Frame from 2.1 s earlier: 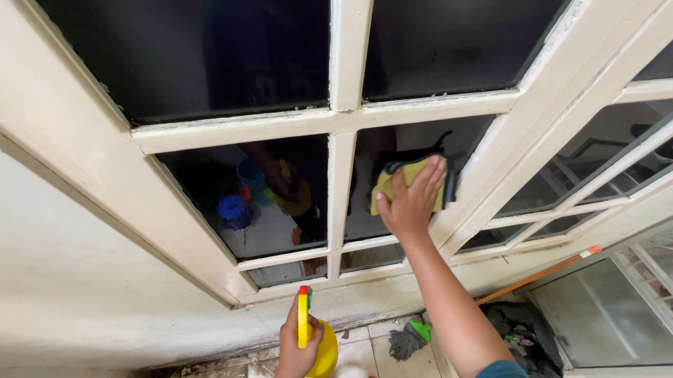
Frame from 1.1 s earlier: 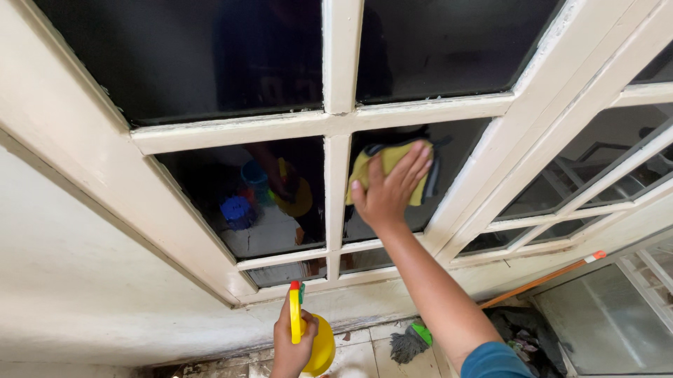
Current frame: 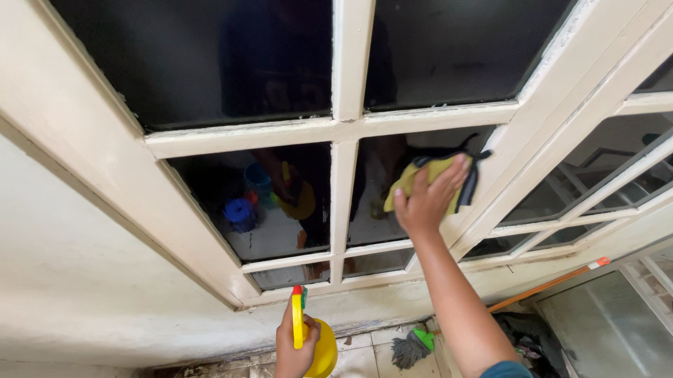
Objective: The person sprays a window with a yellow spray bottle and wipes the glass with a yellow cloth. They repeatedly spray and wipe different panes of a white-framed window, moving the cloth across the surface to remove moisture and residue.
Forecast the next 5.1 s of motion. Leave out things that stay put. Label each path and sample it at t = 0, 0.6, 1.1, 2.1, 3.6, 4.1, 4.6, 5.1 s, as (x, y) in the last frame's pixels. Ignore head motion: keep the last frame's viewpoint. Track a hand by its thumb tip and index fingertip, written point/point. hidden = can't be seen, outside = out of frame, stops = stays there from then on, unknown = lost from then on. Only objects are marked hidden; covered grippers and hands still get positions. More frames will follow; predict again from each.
yellow spray bottle: (316, 337) (311, 346) (327, 346) (336, 332) (340, 320) (338, 327) (337, 327) (326, 323)
yellow cloth with dark trim: (431, 183) (400, 167) (410, 192) (458, 162) (458, 158) (418, 184) (398, 190) (395, 185)
left hand: (314, 328)/(299, 292) (308, 337)/(296, 300) (325, 337)/(314, 299) (334, 326)/(319, 289) (337, 314)/(324, 278) (336, 319)/(320, 283) (336, 318)/(320, 283) (326, 314)/(307, 281)
right hand: (400, 182)/(423, 158) (363, 173)/(373, 148) (382, 194)/(393, 171) (429, 156)/(449, 136) (426, 156)/(457, 133) (390, 183)/(406, 163) (372, 192)/(378, 167) (367, 189)/(373, 165)

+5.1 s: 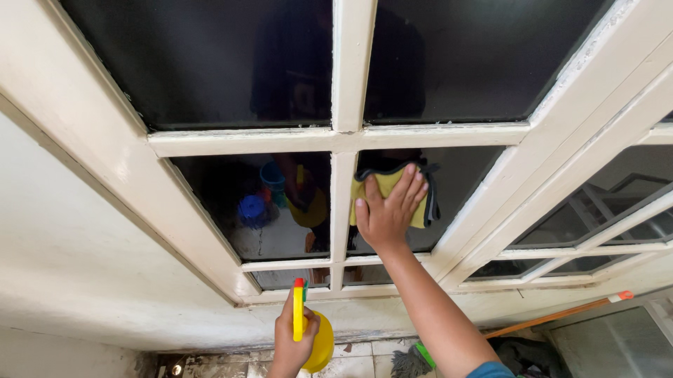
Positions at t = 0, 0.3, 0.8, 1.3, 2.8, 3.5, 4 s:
yellow spray bottle: (313, 329) (311, 329) (314, 327) (306, 316) (300, 314) (323, 314) (333, 309)
yellow cloth with dark trim: (392, 195) (431, 192) (410, 197) (396, 199) (440, 190) (438, 190) (406, 214)
left hand: (314, 319)/(298, 284) (312, 319)/(297, 283) (313, 317)/(300, 283) (305, 307)/(290, 272) (301, 302)/(287, 267) (324, 303)/(310, 269) (332, 300)/(320, 266)
right hand: (363, 198)/(372, 174) (404, 189)/(419, 166) (384, 193)/(395, 168) (371, 196)/(375, 173) (421, 184)/(444, 161) (412, 185)/(431, 159) (380, 215)/(383, 198)

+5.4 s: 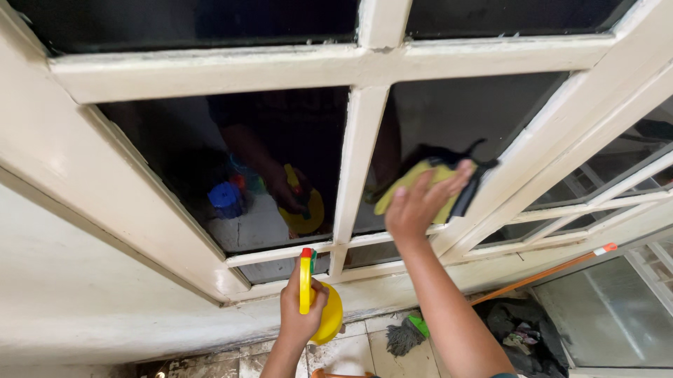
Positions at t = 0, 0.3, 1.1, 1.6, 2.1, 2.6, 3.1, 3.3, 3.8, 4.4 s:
yellow spray bottle: (321, 300) (319, 303) (317, 291) (318, 292) (319, 292) (328, 301) (334, 312) (335, 313) (334, 313) (329, 311)
yellow cloth with dark trim: (431, 190) (408, 215) (399, 200) (400, 197) (412, 210) (394, 208) (408, 189) (417, 194) (387, 192) (404, 201)
left hand: (323, 291)/(305, 254) (321, 292)/(306, 257) (320, 281)/(306, 246) (320, 283)/(307, 246) (321, 284)/(307, 248) (330, 291)/(314, 258) (334, 301)/(319, 267) stops
right hand: (403, 188)/(431, 168) (382, 218)/(398, 196) (370, 205)/(385, 181) (370, 201)/(385, 179) (390, 211)/(408, 192) (369, 206)/(381, 186) (381, 190)/(391, 163) (391, 195)/(404, 167) (359, 197)/(367, 171) (375, 203)/(392, 178)

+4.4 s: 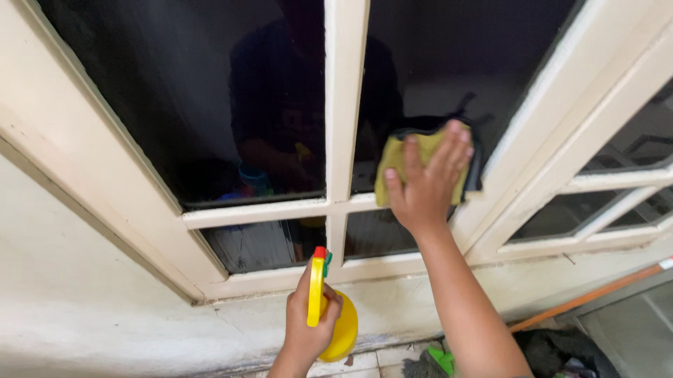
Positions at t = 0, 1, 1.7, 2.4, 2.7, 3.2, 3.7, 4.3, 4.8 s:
yellow spray bottle: (332, 310) outside outside outside outside outside outside outside outside
yellow cloth with dark trim: (426, 164) (442, 173) (426, 358) outside outside (262, 374) outside outside (319, 337)
left hand: (334, 298)/(320, 255) (351, 375)/(329, 339) outside outside outside outside outside outside outside/(195, 365)
right hand: (391, 169)/(411, 134) (428, 172)/(438, 144) (427, 362)/(431, 333) outside/(405, 373) outside/(336, 359) (262, 377)/(273, 347) outside/(265, 356) outside/(275, 368) (319, 344)/(331, 317)

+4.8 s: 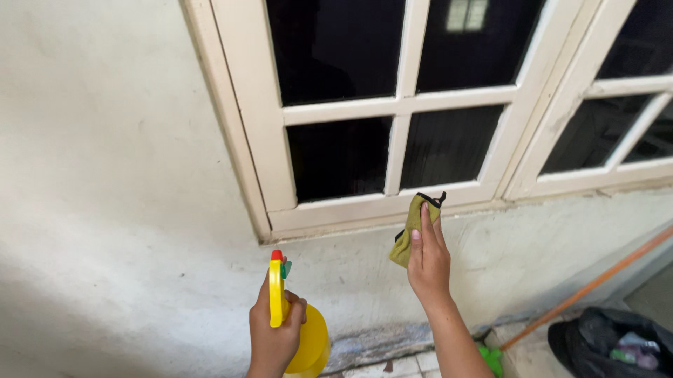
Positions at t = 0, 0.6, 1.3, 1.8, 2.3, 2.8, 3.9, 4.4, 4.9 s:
yellow spray bottle: (298, 321) (330, 257) (317, 157) (321, 132) (368, 115) (434, 129) (476, 144) (425, 162) (371, 125)
yellow cloth with dark trim: (414, 228) (418, 147) (376, 57) (375, 45) (388, 46) (488, 62) (517, 47) (508, 32) (468, 54)
left hand: (299, 305)/(284, 264) (326, 241)/(304, 208) (313, 122)/(293, 80) (325, 82)/(310, 48) (380, 44)/(368, 5) (453, 78)/(443, 36) (495, 100)/(490, 58) (433, 122)/(429, 83) (375, 82)/(368, 43)
right hand: (416, 232)/(424, 206) (417, 151)/(425, 123) (353, 60)/(361, 22) (351, 47)/(359, 5) (353, 59)/(367, 20) (481, 51)/(510, 19) (489, 43)/(523, 4) (492, 19)/outside (447, 54)/(457, 21)

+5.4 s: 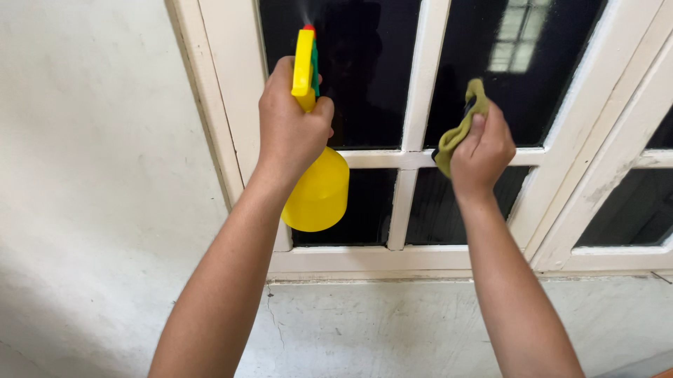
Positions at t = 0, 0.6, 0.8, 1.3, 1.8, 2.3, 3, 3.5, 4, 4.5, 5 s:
yellow spray bottle: (316, 163) (316, 181) (312, 198) (357, 243) (449, 232) (554, 256) (586, 268) (562, 270) (487, 290) (384, 273) (369, 284)
yellow cloth with dark trim: (462, 128) (346, 284) (329, 304) (352, 336) (425, 335) (504, 359) (529, 367) (516, 368) outside (400, 372) outside
left hand: (324, 101)/(311, 68) (319, 115)/(299, 79) (319, 135)/(295, 92) (385, 220)/(353, 125) (479, 211)/(457, 123) (605, 241)/(602, 136) (648, 256)/(652, 159) (613, 255)/(605, 179) (511, 273)/(490, 213) (398, 253)/(369, 200) (380, 266)/(361, 239)
right hand: (478, 113)/(478, 98) (314, 241)/(344, 193) (292, 271)/(339, 206) (332, 291)/(368, 244) (414, 291)/(458, 240) (500, 312)/(540, 261) (529, 318)/(556, 272) (518, 321)/(546, 281) (464, 344)/(493, 298) (376, 337)/(403, 279) (352, 341)/(390, 291)

